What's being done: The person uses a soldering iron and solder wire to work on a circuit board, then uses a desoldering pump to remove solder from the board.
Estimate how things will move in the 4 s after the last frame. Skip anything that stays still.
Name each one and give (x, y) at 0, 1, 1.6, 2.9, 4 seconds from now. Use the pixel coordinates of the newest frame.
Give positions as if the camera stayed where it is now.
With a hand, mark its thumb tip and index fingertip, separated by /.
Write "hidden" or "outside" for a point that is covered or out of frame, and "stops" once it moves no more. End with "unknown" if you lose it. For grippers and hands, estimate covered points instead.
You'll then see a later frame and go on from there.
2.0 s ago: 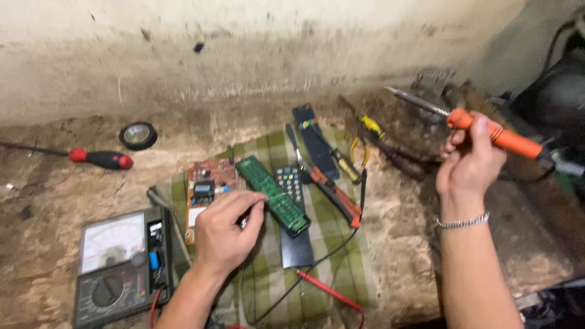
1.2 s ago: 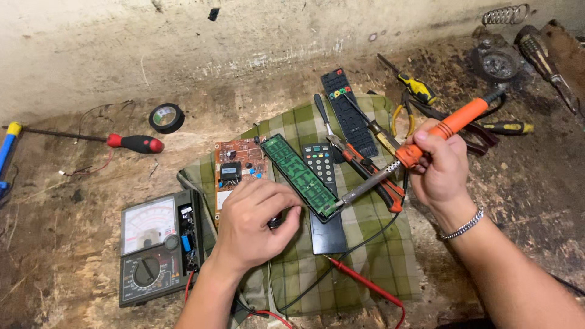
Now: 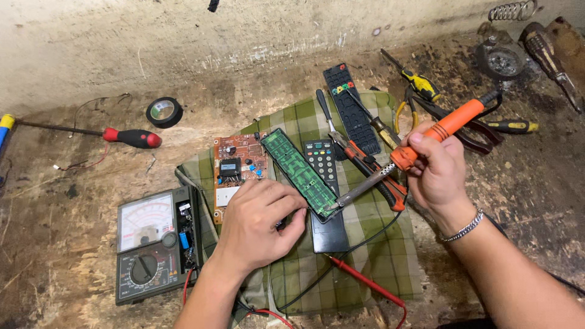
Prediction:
right hand: (412, 134)/(407, 140) (415, 137)/(413, 143) stops

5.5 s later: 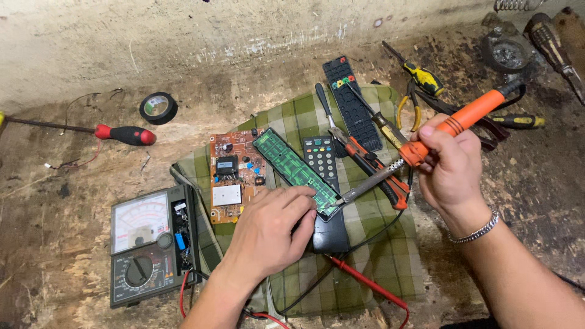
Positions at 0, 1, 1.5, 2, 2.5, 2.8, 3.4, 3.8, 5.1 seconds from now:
orange soldering iron: (418, 152) (424, 148) (417, 153) (418, 153) (424, 150) (421, 151) (421, 152) (418, 154) (519, 66)
right hand: (424, 131)/(425, 137) (433, 129)/(433, 134) (423, 131)/(422, 139) (422, 131)/(424, 137) (432, 129)/(432, 135) (428, 131)/(427, 135) (428, 131)/(428, 137) (425, 130)/(424, 137) (519, 64)/(529, 62)

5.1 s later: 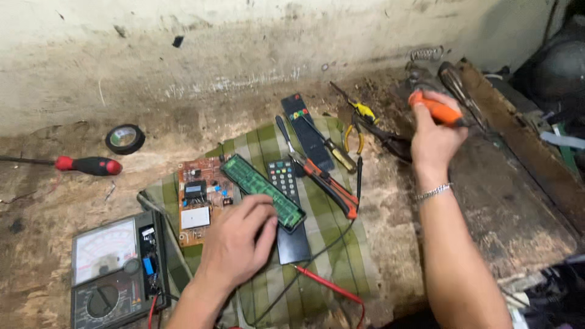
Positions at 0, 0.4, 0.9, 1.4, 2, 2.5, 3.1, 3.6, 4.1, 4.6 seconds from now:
orange soldering iron: (420, 101) (349, 138) (302, 171) (294, 175) (311, 174) (299, 196) (357, 157) (364, 166) (354, 179) (352, 180)
green circuit board in remote shell: (263, 192) (259, 195) (259, 195) (260, 193) (277, 188) stops
orange spool of solder wire: hidden (237, 221) (240, 222) (243, 223) (253, 230) (263, 235) (230, 218) (234, 225) (241, 231) (243, 233)
left hand: (274, 220)/(274, 217) (248, 205)/(250, 204) (260, 206)/(262, 207) (256, 208)/(257, 210) (268, 212)/(266, 214) (278, 217)/(278, 220) (248, 203)/(251, 203) (251, 210)/(252, 215) (257, 215)/(258, 219) (257, 217)/(258, 219)
right hand: (420, 99)/(426, 97) (336, 160)/(336, 150) (295, 206)/(294, 185) (292, 211)/(288, 189) (304, 209)/(307, 188) (297, 220)/(296, 210) (368, 167)/(371, 147) (380, 148)/(370, 158) (366, 159)/(359, 166) (363, 163)/(358, 170)

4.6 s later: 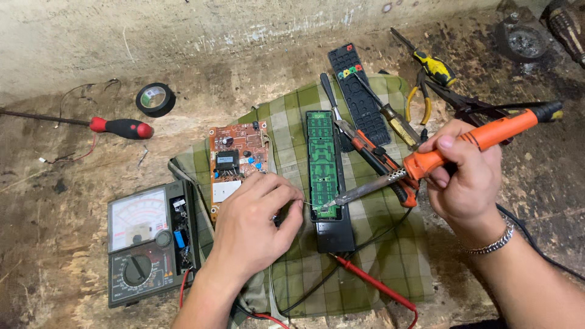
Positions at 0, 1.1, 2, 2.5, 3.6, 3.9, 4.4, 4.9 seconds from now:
orange soldering iron: (421, 164) (421, 164) (421, 165) (421, 166) (440, 167) (442, 165) (415, 170) (408, 173)
green circuit board in remote shell: (324, 165) (324, 165) (324, 165) (323, 166) (270, 141) (275, 140) (294, 143) (295, 144)
orange spool of solder wire: (280, 218) (286, 219) hidden hidden (264, 205) stops
left hand: (297, 201)/(298, 203) (305, 202)/(303, 204) (306, 191)/(297, 178) (313, 194)/(305, 201) (294, 187)/(293, 171) (287, 182)/(281, 197) (291, 186)/(275, 202) (293, 186)/(275, 204)
right hand: (442, 142)/(432, 150) (442, 142)/(431, 150) (442, 142)/(431, 150) (442, 145)/(430, 151) (478, 149)/(451, 156) (483, 148)/(455, 155) (446, 160)/(425, 154) (436, 162)/(418, 159)

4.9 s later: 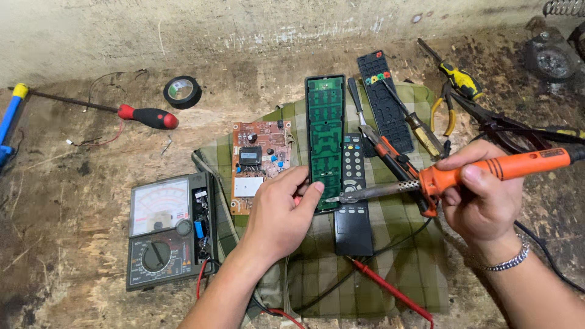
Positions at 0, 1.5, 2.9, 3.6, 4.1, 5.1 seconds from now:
orange soldering iron: (437, 180) (442, 181) (442, 182) (445, 182) (437, 184) (465, 175)
right hand: (469, 171)/(448, 167) (470, 170)/(452, 169) (472, 171)/(453, 169) (475, 173)/(455, 169) (468, 174)/(448, 169) (501, 167)/(479, 162)

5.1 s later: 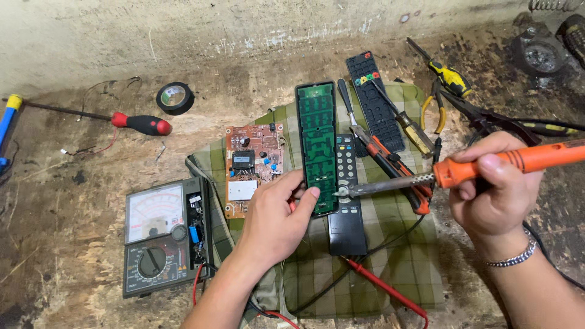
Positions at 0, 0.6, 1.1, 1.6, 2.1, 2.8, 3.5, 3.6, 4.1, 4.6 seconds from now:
orange soldering iron: (452, 172) (543, 120) outside (368, 188) (369, 200) (478, 146) (447, 181) stops
green circuit board in remote shell: (317, 149) (338, 173) stops
orange spool of solder wire: (293, 206) (290, 211) (286, 216) (321, 229) (328, 236) (292, 208) (300, 218) (301, 218) (302, 219) (308, 222)
left hand: (314, 190)/(295, 205) (328, 195)/(321, 178) (285, 231)/(313, 201) (339, 216)/(331, 223) (356, 240)/(350, 224) (311, 207)/(307, 201) (315, 216)/(309, 218) (316, 216)/(309, 218) (317, 218)/(310, 217) (324, 220)/(316, 220)
right hand: (485, 163)/(464, 159) outside/(571, 116) (573, 87)/(583, 75) (358, 226)/(355, 205) (374, 232)/(363, 215) (535, 128)/(498, 139) (491, 155)/(456, 165) (489, 157)/(455, 167) (485, 158)/(454, 166) (485, 160)/(453, 169)

